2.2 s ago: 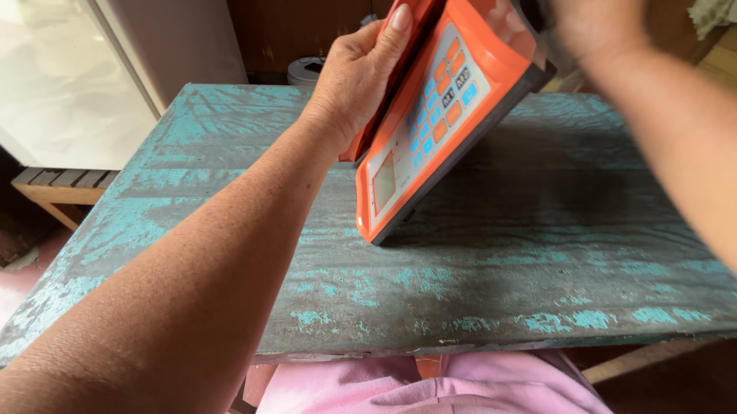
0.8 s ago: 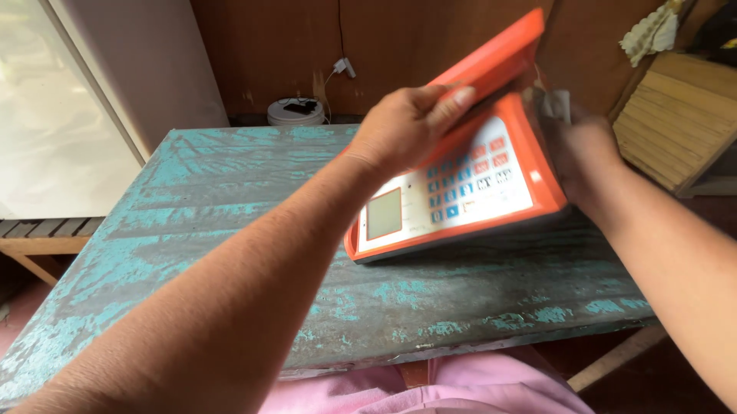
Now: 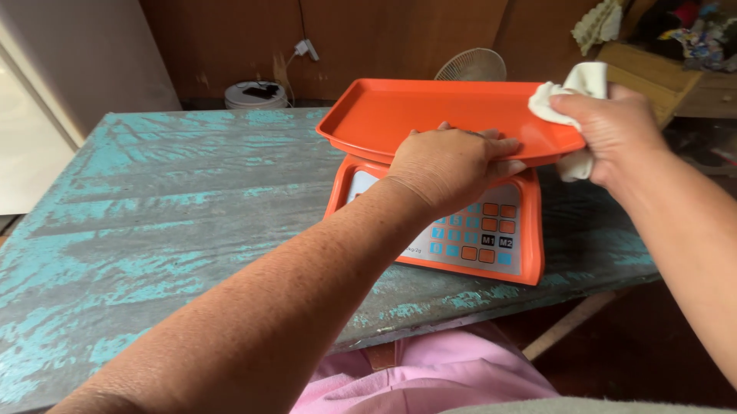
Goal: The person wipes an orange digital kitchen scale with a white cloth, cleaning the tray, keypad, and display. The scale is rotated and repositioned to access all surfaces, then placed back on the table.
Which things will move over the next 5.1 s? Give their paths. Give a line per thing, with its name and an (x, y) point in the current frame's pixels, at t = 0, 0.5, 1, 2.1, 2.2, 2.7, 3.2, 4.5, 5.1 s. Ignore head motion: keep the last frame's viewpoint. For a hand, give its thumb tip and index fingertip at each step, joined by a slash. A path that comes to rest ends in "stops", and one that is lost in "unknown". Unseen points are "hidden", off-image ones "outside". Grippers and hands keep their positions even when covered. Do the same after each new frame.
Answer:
orange digital kitchen scale: (449, 178) (444, 178) (432, 189) (432, 189) (432, 189) (428, 185) (431, 180) (453, 186) (457, 188)
white cloth: (572, 103) (529, 120) (452, 130) (341, 106) (331, 88) (305, 142) (329, 146) (350, 187) (352, 180)
left hand: (518, 170)/(516, 144) (524, 187)/(510, 178) (363, 117)/(369, 85) (335, 86)/(330, 85) (339, 69)/(306, 49) (301, 146)/(292, 121) (340, 137)/(353, 135) (355, 176)/(358, 160) (356, 160)/(353, 146)
right hand: (556, 97)/(562, 88) (539, 135)/(539, 114) (468, 144)/(454, 125) (338, 96)/(329, 103) (326, 65)/(309, 81) (350, 180)/(340, 132) (379, 204)/(346, 165) (415, 127)/(416, 105) (417, 125)/(415, 105)

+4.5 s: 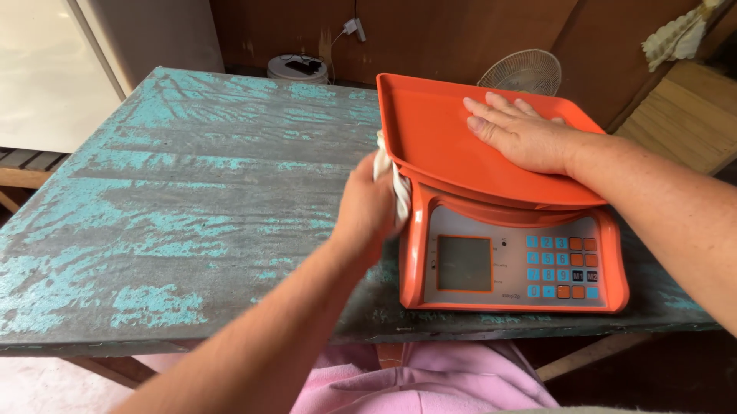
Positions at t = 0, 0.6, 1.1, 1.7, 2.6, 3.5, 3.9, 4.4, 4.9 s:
orange digital kitchen scale: (507, 195) (512, 198) (511, 197) (511, 197) (505, 176) (512, 169) stops
white cloth: (393, 178) (396, 171) (425, 250) (440, 242) (409, 191) (480, 207) (487, 196) (545, 228) (518, 216)
left hand: (401, 168)/(405, 152) (404, 151)/(402, 136) (412, 233)/(410, 208) (424, 248)/(428, 201) (404, 174)/(405, 158) (514, 238)/(531, 223) (481, 227)/(510, 208) (566, 258)/(584, 251) (534, 241)/(556, 232)
right hand: (472, 125)/(474, 102) (475, 123)/(473, 102) (472, 125)/(473, 103) (474, 124)/(473, 103) (477, 102)/(483, 88) stops

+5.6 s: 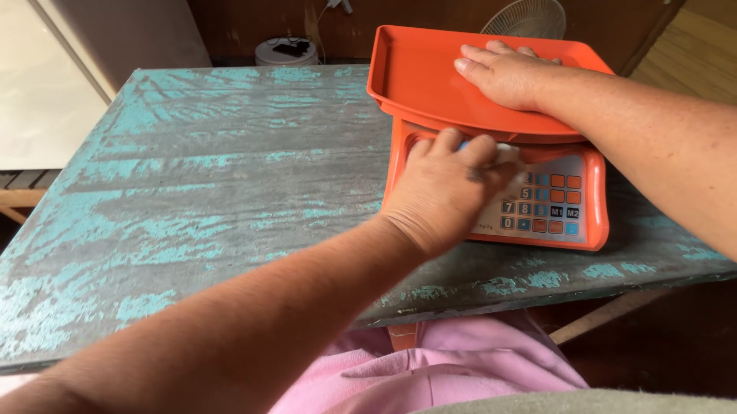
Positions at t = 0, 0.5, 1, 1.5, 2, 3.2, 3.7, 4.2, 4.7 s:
white cloth: (495, 163) (524, 180) (560, 190) (500, 182) (539, 191) (549, 185) (500, 190) (585, 199) (509, 191)
left hand: (495, 196)/(527, 173) (509, 203)/(542, 187) (552, 210)/(582, 202) (481, 208)/(516, 188) (516, 211)/(552, 195) (525, 206)/(561, 189) (481, 209)/(517, 194) (563, 216)/(591, 212) (486, 210)/(521, 192)

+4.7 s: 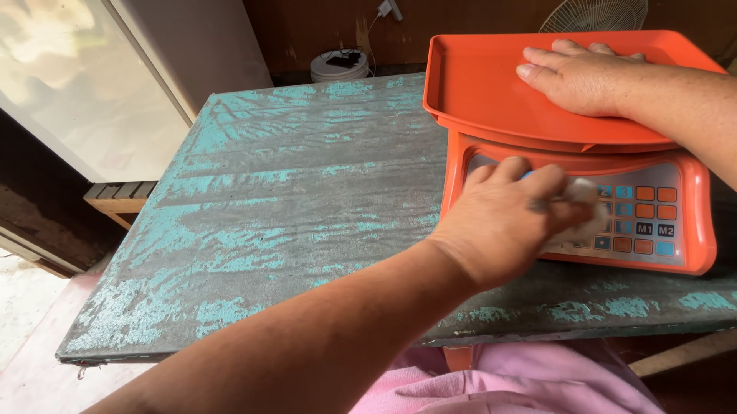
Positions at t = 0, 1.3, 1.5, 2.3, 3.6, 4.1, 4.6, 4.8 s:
white cloth: (579, 209) (607, 215) (569, 209) (565, 206) (671, 216) (583, 204) (554, 204) (496, 172)
left hand: (551, 230)/(593, 211) (572, 233)/(615, 214) (542, 232)/(577, 210) (537, 225)/(576, 203) (648, 235)/(681, 217) (559, 234)/(589, 213) (528, 219)/(558, 190) (477, 198)/(500, 163)

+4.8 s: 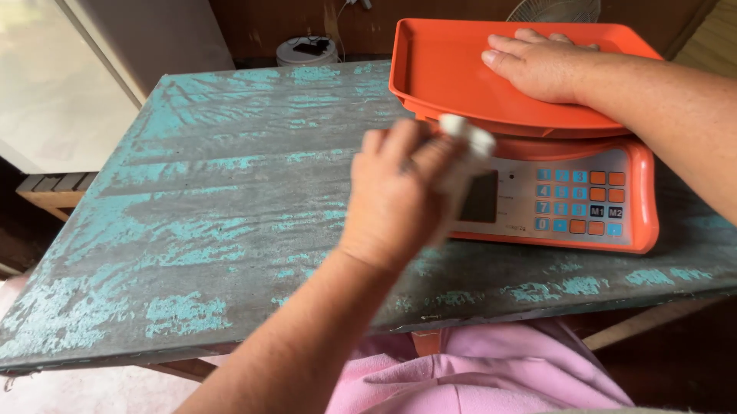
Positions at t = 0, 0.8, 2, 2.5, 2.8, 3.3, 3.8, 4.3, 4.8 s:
white cloth: (463, 155) (485, 185) (461, 57) (519, 58) (465, 80) (427, 44) (561, 72) (539, 49) (571, 49)
left hand: (445, 183)/(467, 147) (523, 211)/(541, 188) (413, 80)/(419, 79) (412, 81)/(420, 80) (389, 109)/(393, 108) (419, 90)/(417, 96) (452, 78)/(429, 52) (478, 73)/(454, 48) (481, 74)/(455, 49)
right hand: (489, 58)/(496, 35) (489, 57)/(497, 34) (447, 51)/(450, 35) (503, 55)/(507, 42) (456, 78)/(451, 48) (413, 37)/(421, 40) (555, 79)/(563, 48) (530, 52)/(547, 38) (574, 46)/(571, 50)

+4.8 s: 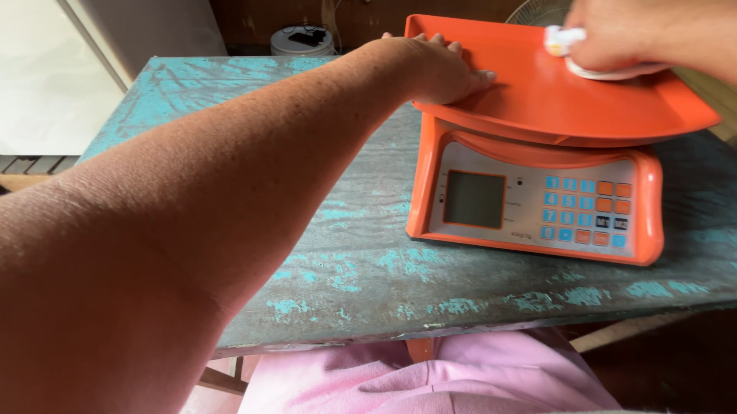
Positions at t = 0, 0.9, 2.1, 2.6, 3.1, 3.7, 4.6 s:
white cloth: (582, 55) (553, 126) (598, 67) (517, 87) (538, 44) (598, 67) (546, 39)
left hand: (495, 75)/(467, 47) (487, 56)/(468, 66) (460, 84)/(467, 71) (463, 71)/(461, 69) (430, 87)/(452, 77) (429, 87)/(446, 75) (428, 90)/(438, 79)
right hand: (586, 52)/(582, 56) (506, 116)/(514, 99) (581, 65)/(581, 50) (520, 93)/(510, 68) (531, 55)/(542, 42) (581, 71)/(580, 52) (531, 57)/(564, 29)

